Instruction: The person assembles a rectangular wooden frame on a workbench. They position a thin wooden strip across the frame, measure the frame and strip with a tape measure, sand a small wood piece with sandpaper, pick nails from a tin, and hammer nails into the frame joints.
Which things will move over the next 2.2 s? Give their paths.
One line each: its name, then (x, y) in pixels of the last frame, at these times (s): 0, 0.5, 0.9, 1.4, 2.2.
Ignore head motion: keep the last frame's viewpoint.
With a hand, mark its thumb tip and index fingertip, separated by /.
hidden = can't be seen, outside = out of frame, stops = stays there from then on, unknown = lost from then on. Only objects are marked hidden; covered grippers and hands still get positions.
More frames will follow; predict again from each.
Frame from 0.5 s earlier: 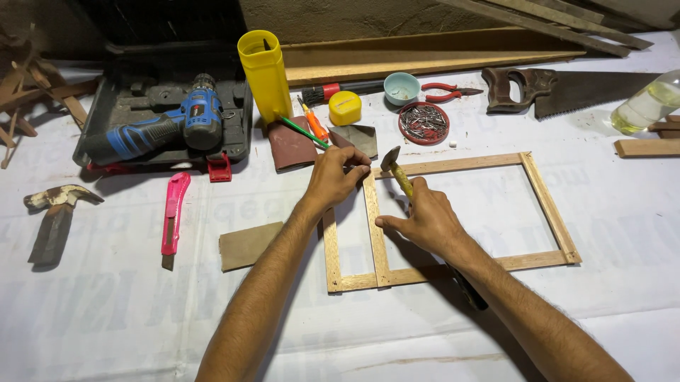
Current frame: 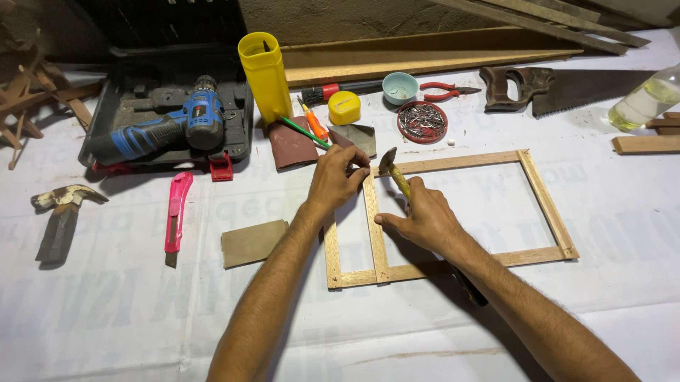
small yellow-handled hammer: (404, 186) (405, 139) (402, 176) (393, 175) (400, 180)
left hand: (367, 170)/(364, 162) (371, 173)/(360, 160) (370, 172)/(359, 161) (368, 171)/(358, 160) (369, 188)/(352, 173)
right hand: (377, 222)/(407, 200) (410, 157)/(408, 132) (405, 187)/(398, 161) (399, 186)/(393, 160) (374, 221)/(408, 166)

